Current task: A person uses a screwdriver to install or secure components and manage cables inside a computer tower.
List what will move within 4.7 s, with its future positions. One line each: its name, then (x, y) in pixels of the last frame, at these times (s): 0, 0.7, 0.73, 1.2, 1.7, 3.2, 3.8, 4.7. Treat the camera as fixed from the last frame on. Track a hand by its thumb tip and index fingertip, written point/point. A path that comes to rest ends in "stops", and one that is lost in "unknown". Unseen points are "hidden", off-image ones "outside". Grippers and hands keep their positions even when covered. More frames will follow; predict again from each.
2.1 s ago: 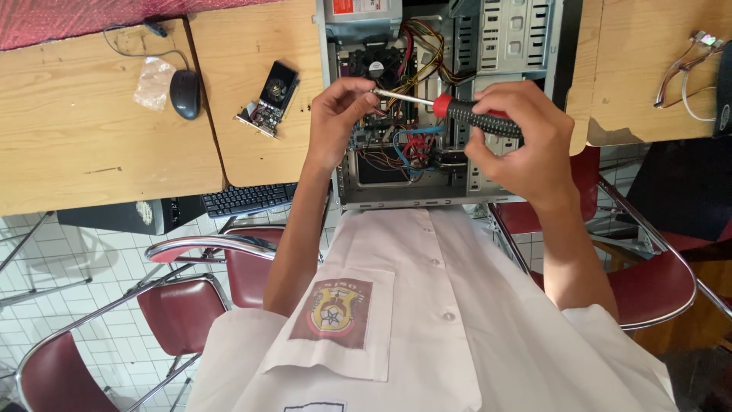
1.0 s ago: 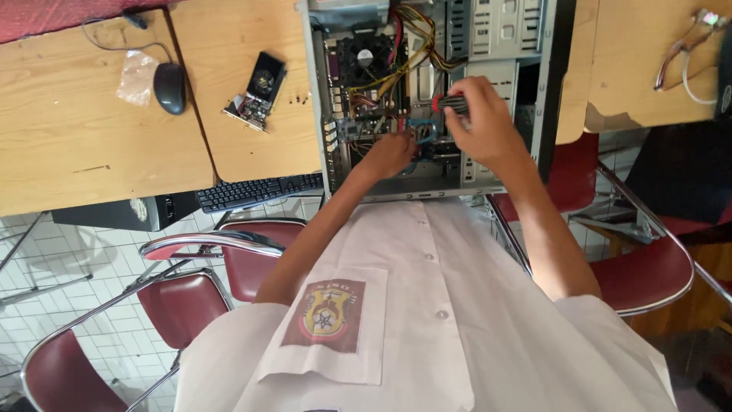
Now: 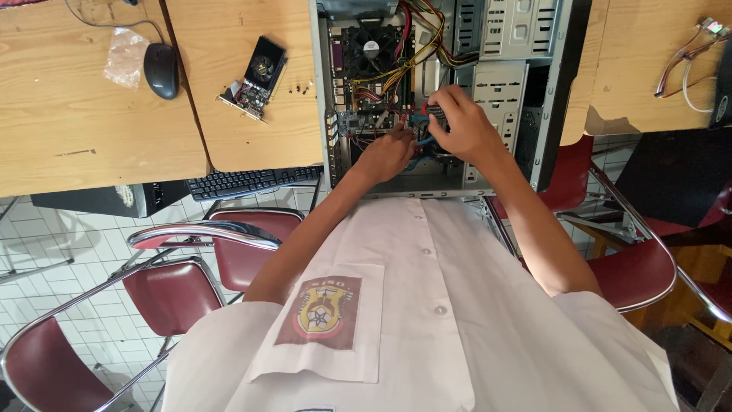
red and black screwdriver: (431, 111) (452, 105) (451, 105) (479, 94) (486, 101) (463, 101) (433, 96) (425, 104)
small metal screw: hidden hidden hidden hidden hidden (308, 77) (327, 65) (335, 67)
left hand: (419, 142)/(418, 139) (411, 104)/(425, 92) (406, 105)/(423, 95) (288, 77)/(295, 73) (313, 83)/(310, 77) (312, 80)/(311, 79) (309, 72)/(313, 59) (329, 69)/(333, 59)
right hand: (430, 113)/(429, 103) (468, 113)/(473, 96) (468, 113)/(474, 95) (502, 96)/(525, 83) (509, 102)/(529, 91) (486, 105)/(497, 90) (465, 115)/(493, 96) (450, 128)/(475, 117)

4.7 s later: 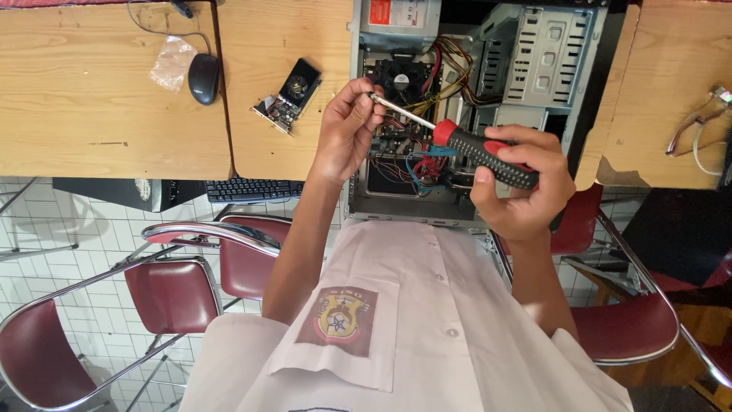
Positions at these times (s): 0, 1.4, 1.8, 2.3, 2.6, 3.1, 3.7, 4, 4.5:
red and black screwdriver: (456, 140) (455, 146) (452, 147) (453, 144) (451, 142) (448, 147) (440, 149) (443, 146) (446, 148)
left hand: (366, 96)/(371, 88) (436, 178)/(436, 166) stops
right hand: (478, 164)/(501, 156) (455, 146)/(456, 139) (449, 147)/(448, 139) (451, 147)/(454, 137) (451, 146)/(456, 132) (444, 155)/(449, 126) (437, 153)/(446, 131) (438, 150)/(450, 127) (451, 160)/(449, 136)

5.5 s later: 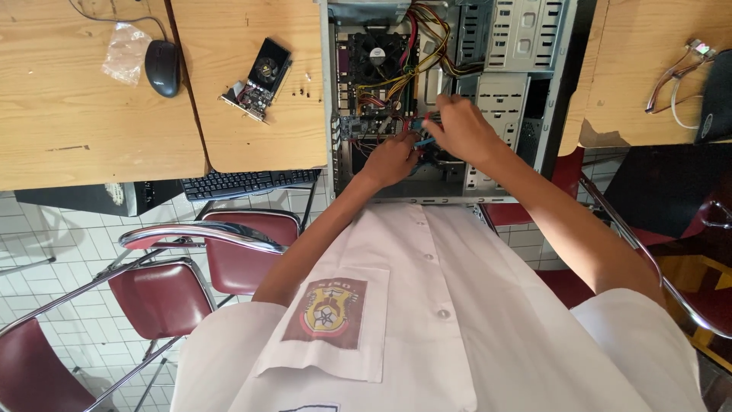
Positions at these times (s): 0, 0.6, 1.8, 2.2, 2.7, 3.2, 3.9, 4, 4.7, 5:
left hand: (416, 151)/(419, 136) (416, 151)/(419, 134) (415, 150)/(419, 135) (414, 148)/(418, 133) (421, 134)/(417, 139) (412, 134)/(407, 151) (413, 134)/(409, 148) (414, 133)/(411, 146) (413, 134)/(412, 139) (411, 134)/(414, 138)
right hand: (429, 126)/(437, 104) (424, 127)/(425, 97) (435, 115)/(433, 93) (442, 117)/(444, 108) (441, 117)/(444, 109) (442, 117)/(443, 110) (440, 123)/(438, 118) stops

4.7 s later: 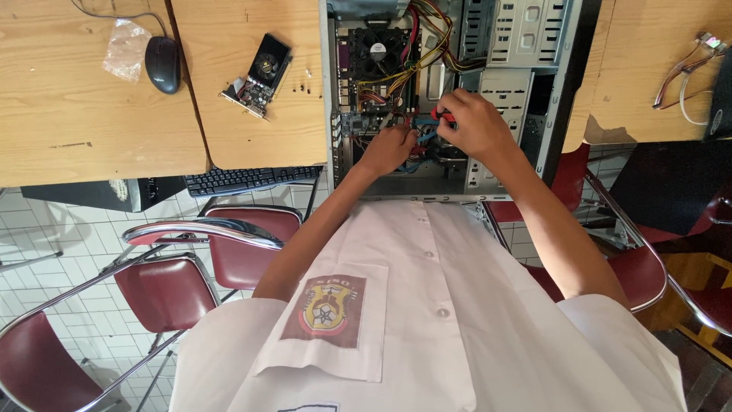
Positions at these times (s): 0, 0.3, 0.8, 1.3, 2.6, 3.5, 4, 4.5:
red and black screwdriver: (441, 116) (440, 117) (435, 116) (435, 118) (467, 117) (474, 113) (475, 111) (477, 104)
left hand: (415, 130)/(415, 135) (414, 130)/(416, 134) (415, 131)/(415, 134) (415, 130)/(416, 135) (421, 99)/(425, 96) (419, 100)/(423, 103) (418, 105)/(425, 105) (392, 65)/(398, 56)
right hand: (443, 118)/(440, 110) (442, 119)/(438, 114) (433, 118)/(438, 111) (436, 123)/(437, 100) (469, 121)/(471, 111) (480, 112)/(480, 106) (481, 111)/(481, 105) (481, 107)/(482, 97)

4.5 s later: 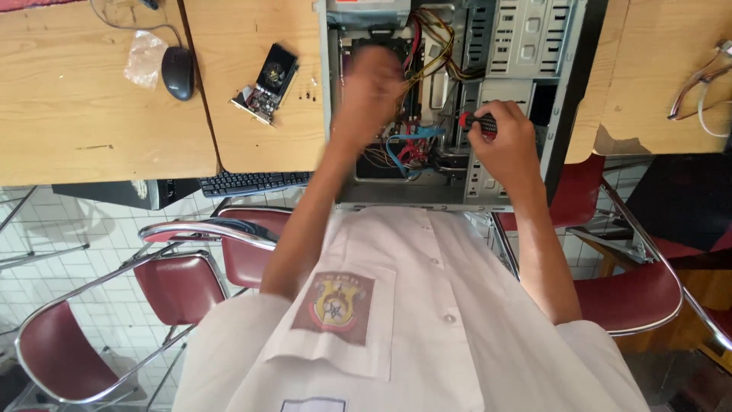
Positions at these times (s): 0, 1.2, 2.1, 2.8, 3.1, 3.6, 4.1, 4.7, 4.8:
red and black screwdriver: (471, 121) (464, 123) (464, 126) (425, 103) (396, 109) (410, 109) (431, 111) (424, 111) (424, 110)
small metal screw: hidden hidden (319, 81) (316, 65) (326, 70) (342, 76) (359, 71) (351, 70) (352, 70)
left hand: (387, 83)/(392, 75) (308, 78)/(315, 78) (309, 77)/(313, 76) (316, 67)/(321, 63) (326, 71)/(329, 69) (337, 74)/(342, 75) (349, 72)/(354, 66) stops
right hand: (475, 124)/(475, 114) (470, 125)/(470, 116) (469, 129)/(469, 120) (443, 123)/(455, 110) (414, 125)/(420, 120) (426, 123)/(433, 118) (447, 125)/(456, 121) stops

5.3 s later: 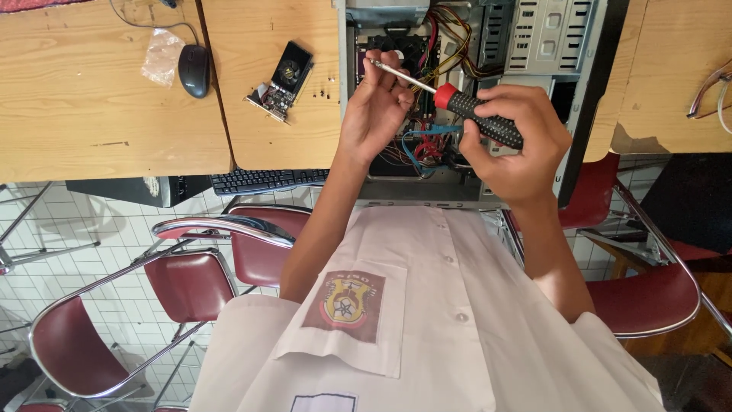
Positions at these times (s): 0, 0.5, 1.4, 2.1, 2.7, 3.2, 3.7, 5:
red and black screwdriver: (453, 101) (451, 101) (454, 101) (468, 106) (499, 105) (471, 124) (462, 120) (465, 126)
small metal screw: (375, 62) (375, 62) (382, 64) (400, 76) hidden hidden hidden hidden
left hand: (368, 63)/(373, 59) (368, 63)/(374, 59) (378, 65)/(383, 63) (392, 77)/(402, 67) (432, 128)/(434, 112) (426, 165)/(426, 146) stops
right hand: (469, 116)/(480, 111) (469, 116)/(479, 111) (467, 116)/(477, 110) (469, 120)/(475, 113) (503, 118)/(503, 109) (474, 131)/(470, 117) (465, 127)/(459, 114) (469, 133)/(462, 121)

